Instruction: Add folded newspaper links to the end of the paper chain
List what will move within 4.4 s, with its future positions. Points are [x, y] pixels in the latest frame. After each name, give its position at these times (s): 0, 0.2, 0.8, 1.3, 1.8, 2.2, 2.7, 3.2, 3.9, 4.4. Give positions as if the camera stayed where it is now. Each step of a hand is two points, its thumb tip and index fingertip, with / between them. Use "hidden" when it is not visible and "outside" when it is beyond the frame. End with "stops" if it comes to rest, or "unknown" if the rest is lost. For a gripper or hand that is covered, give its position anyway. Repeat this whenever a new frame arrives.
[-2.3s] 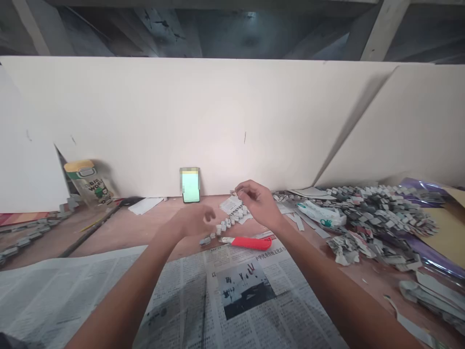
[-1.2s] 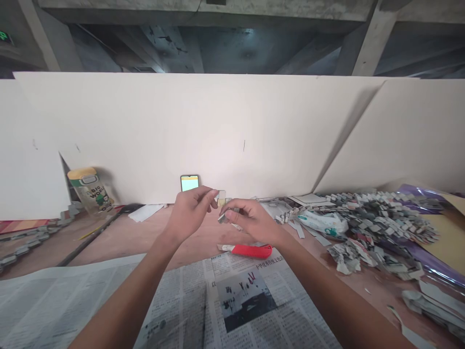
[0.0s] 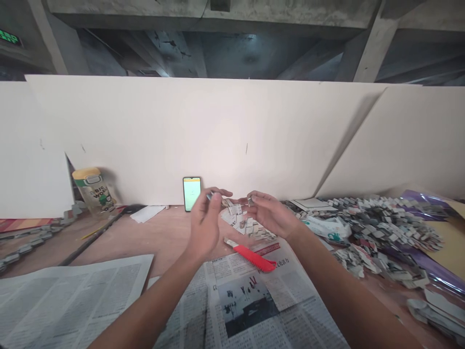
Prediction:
woven newspaper chain: [243, 221] [229, 231] [247, 299] [248, 290] [249, 285] [250, 271] [248, 274] [247, 279] [244, 272] [252, 276]
folded newspaper link: [249, 200] [251, 197] [238, 201] [241, 195] [248, 198] [251, 196] [240, 197] [248, 204] [239, 196] [236, 199]
left hand: [219, 189]/[224, 193] [152, 151]/[174, 166] [226, 192]/[231, 212] [224, 202]/[227, 200] [240, 204]/[239, 197] [241, 203]/[235, 191] [239, 201]/[234, 192] [250, 214]/[249, 207] [228, 194]/[230, 203] [218, 190]/[226, 198]
right hand: [252, 196]/[249, 200] [255, 191]/[252, 194] [241, 207]/[235, 196] [245, 201]/[236, 192] [248, 198]/[244, 196] [247, 195]/[249, 188] [243, 200]/[233, 203] [251, 190]/[246, 198] [240, 198]/[237, 197] [240, 206]/[231, 195]

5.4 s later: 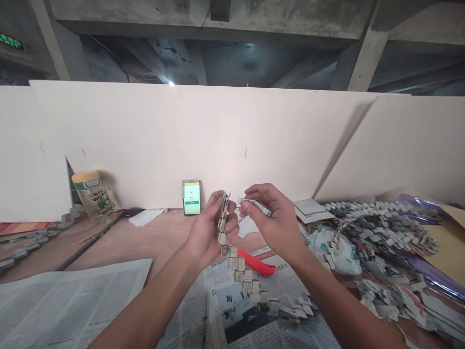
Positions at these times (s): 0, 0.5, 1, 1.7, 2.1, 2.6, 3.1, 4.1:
woven newspaper chain: [251, 283] [250, 282] [251, 284] [256, 256] [243, 240] [249, 279] [261, 274] [265, 273]
folded newspaper link: [254, 206] [234, 204] [248, 207] [237, 212] [244, 222] [226, 219] [223, 216] [226, 211]
left hand: [226, 196]/[226, 200] [229, 201]/[228, 200] [231, 201]/[232, 200] [233, 217]/[240, 207] [231, 229]/[249, 226] [223, 210]/[217, 207] [220, 199]/[216, 206] [215, 193]/[217, 204]
right hand: [245, 204]/[246, 196] [240, 207]/[237, 209] [241, 206]/[241, 202] [243, 217]/[242, 213] [253, 230]/[249, 233] [231, 224]/[228, 223] [229, 230]/[233, 235] [240, 220]/[241, 224]

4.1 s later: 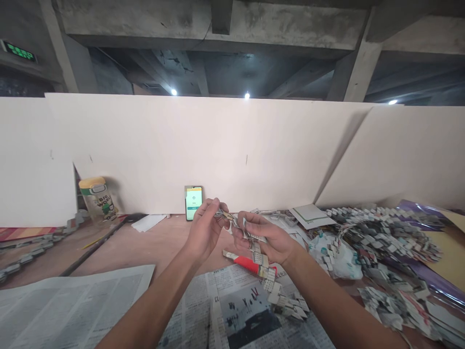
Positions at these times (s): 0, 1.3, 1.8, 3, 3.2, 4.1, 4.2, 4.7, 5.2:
woven newspaper chain: [267, 277] [270, 286] [267, 290] [263, 289] stops
folded newspaper link: [229, 217] [240, 212] [243, 214] [242, 209] stops
left hand: [219, 199]/[220, 210] [235, 203]/[241, 211] [239, 208]/[242, 213] [239, 208]/[240, 206] [240, 209]/[241, 205] [246, 220]/[246, 199] [246, 221]/[244, 198] [244, 218]/[242, 197] [240, 210]/[237, 208]
right hand: [243, 226]/[244, 230] [253, 215]/[242, 215] [254, 219]/[249, 223] [250, 214]/[245, 213] [251, 213]/[248, 219] [249, 213]/[249, 218] [249, 211]/[249, 215] [248, 209]/[249, 212] [254, 225]/[238, 217]

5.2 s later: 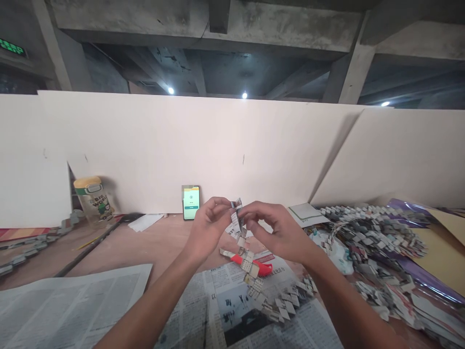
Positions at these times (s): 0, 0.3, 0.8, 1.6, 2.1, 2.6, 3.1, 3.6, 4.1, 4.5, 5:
woven newspaper chain: [254, 285] [253, 289] [253, 290] [257, 288] [256, 287] [256, 289] [257, 289] [255, 289] [255, 290] [251, 290] [249, 292]
folded newspaper link: [237, 207] [240, 213] [237, 214] [237, 212] [239, 210] [236, 211] [236, 213] [234, 212] [236, 214] stops
left hand: [237, 210]/[233, 207] [241, 219]/[238, 214] [235, 210]/[235, 217] [237, 216]/[230, 222] [235, 210]/[235, 213] [237, 213]/[237, 216] [236, 211]/[237, 217] [233, 208]/[236, 214] [235, 208]/[239, 216] stops
right hand: [250, 224]/[234, 216] [247, 235]/[228, 228] [244, 219]/[242, 229] [242, 215]/[244, 223] [242, 213]/[242, 221] [239, 215]/[235, 216] [242, 211]/[238, 219] [241, 215]/[234, 216] [243, 219]/[241, 226] [243, 221]/[242, 229] [243, 223]/[237, 227]

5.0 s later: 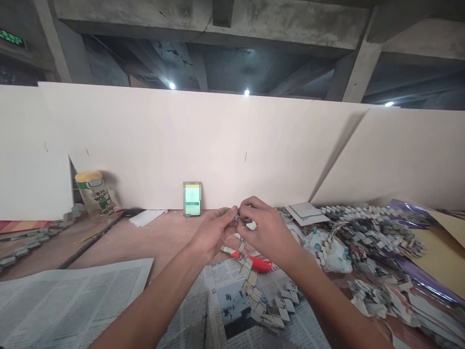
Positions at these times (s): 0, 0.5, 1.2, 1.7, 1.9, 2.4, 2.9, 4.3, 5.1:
woven newspaper chain: [250, 288] [251, 289] [250, 283] [249, 282] [251, 280] [249, 282] [250, 281] [252, 283] [250, 274]
folded newspaper link: [238, 213] [239, 215] [235, 204] [236, 204] [234, 202] [235, 203] [239, 201] [241, 204] [242, 203]
left hand: [239, 207]/[242, 216] [240, 210]/[241, 217] [233, 204]/[239, 202] [231, 203]/[234, 202] [230, 201]/[230, 199] [235, 206]/[236, 197] [239, 209]/[239, 193] [238, 211]/[241, 203] [240, 208]/[242, 204]
right hand: [244, 220]/[239, 223] [246, 222]/[238, 227] [241, 211]/[237, 212] [241, 211]/[243, 204] [243, 211]/[245, 211] [239, 212]/[243, 216] [240, 212]/[246, 200] [245, 213]/[246, 203] [251, 206]/[251, 203]

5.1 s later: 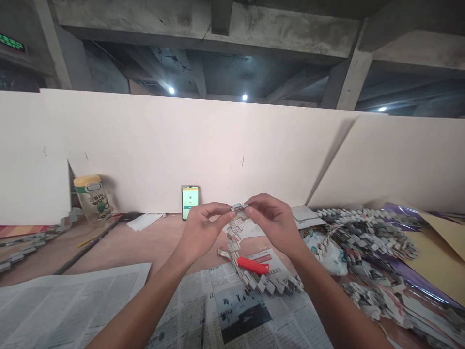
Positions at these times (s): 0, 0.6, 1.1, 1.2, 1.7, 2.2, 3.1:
woven newspaper chain: [246, 276] [247, 278] [248, 271] [248, 264] [251, 266] [249, 264] [239, 280]
folded newspaper link: [239, 207] [243, 208] [240, 208] [239, 208] [246, 215] [240, 214] [235, 211]
left hand: [237, 212]/[239, 208] [238, 212]/[240, 213] [239, 210]/[234, 210] [239, 210]/[234, 210] [242, 219]/[240, 218] [244, 217]/[245, 211] [231, 213]/[234, 213]
right hand: [247, 210]/[247, 207] [249, 211]/[249, 205] [249, 214]/[245, 216] [248, 214]/[245, 217] [253, 215]/[249, 218] [251, 219]/[251, 222] [244, 212]/[239, 214]

